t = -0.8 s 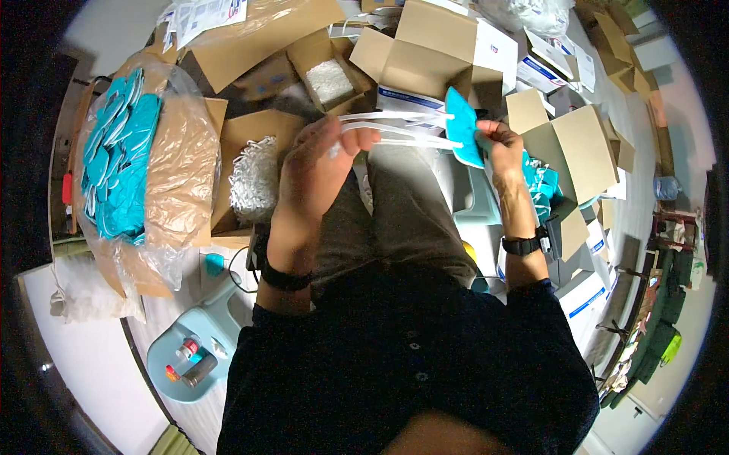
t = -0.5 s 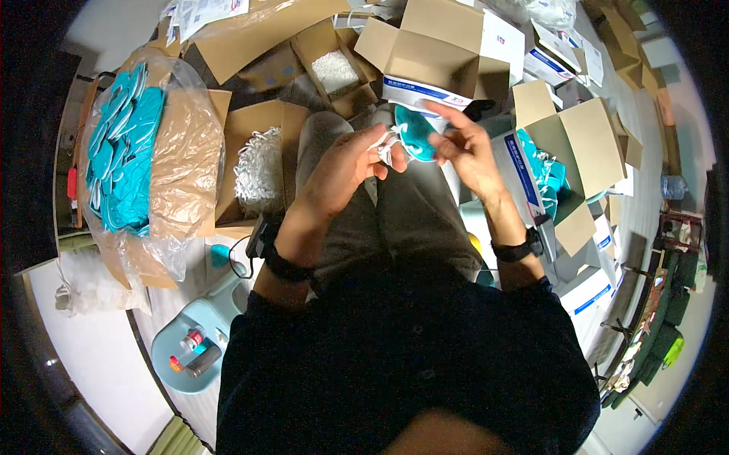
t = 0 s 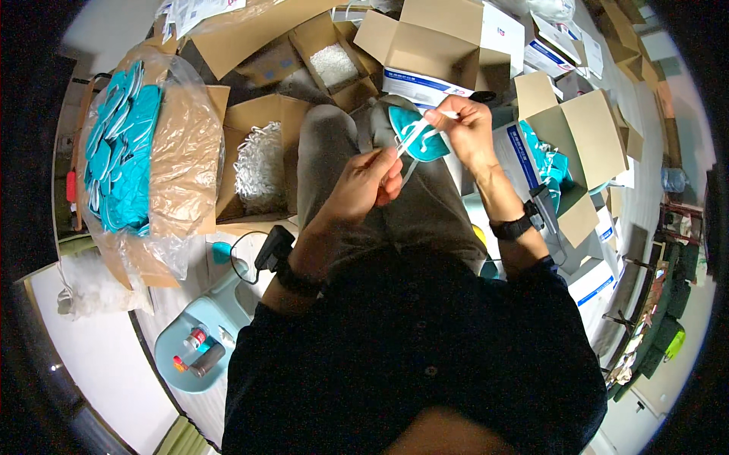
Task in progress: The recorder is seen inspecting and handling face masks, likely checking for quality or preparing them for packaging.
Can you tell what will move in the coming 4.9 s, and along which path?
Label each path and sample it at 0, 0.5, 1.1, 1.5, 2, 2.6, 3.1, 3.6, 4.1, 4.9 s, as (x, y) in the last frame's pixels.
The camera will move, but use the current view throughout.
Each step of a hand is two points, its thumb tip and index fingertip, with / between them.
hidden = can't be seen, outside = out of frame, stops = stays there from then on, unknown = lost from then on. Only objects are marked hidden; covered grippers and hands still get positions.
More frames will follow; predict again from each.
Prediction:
teal face mask: (417, 134) (426, 205) (422, 192) (423, 184) (418, 192) (400, 167) (394, 132) (373, 137) (397, 135) (332, 144)
white elastic mask straps: (410, 139) (401, 142) (418, 165) (425, 160) (413, 200) (411, 187) (398, 173) (418, 179) (407, 197) (422, 165)
left hand: (391, 147)/(391, 176) (359, 174)/(367, 190) (360, 162)/(374, 163) (366, 77)/(357, 77) (407, 184)/(402, 175) (377, 170)/(375, 165) (387, 158)/(377, 148) (376, 156)/(366, 140) (377, 144)/(352, 114) (316, 145)/(317, 148)
right hand: (423, 114)/(431, 121) (426, 120)/(428, 131) (460, 150)/(458, 165) (466, 154)/(459, 172) (439, 203)/(446, 207) (439, 178)/(437, 176) (404, 170)/(408, 165) (448, 163)/(436, 159) (410, 170)/(406, 160) (440, 169)/(430, 171)

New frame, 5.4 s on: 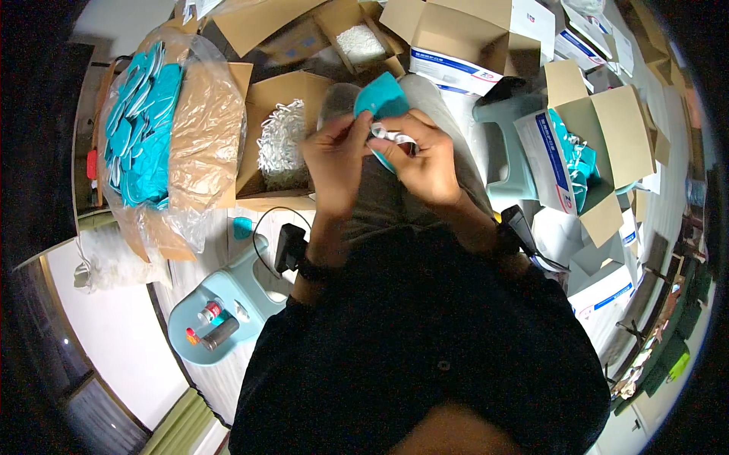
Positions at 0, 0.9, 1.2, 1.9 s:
teal face mask: (383, 108) (207, 150) (186, 153) hidden
white elastic mask straps: (391, 135) (242, 113) hidden hidden
left hand: (365, 117)/(365, 118) (195, 177)/(193, 177) (175, 181)/(175, 180) (259, 156)/(262, 147)
right hand: (380, 145)/(383, 126) (267, 123)/(265, 89) (366, 145)/(363, 135) (565, 170)/(592, 161)

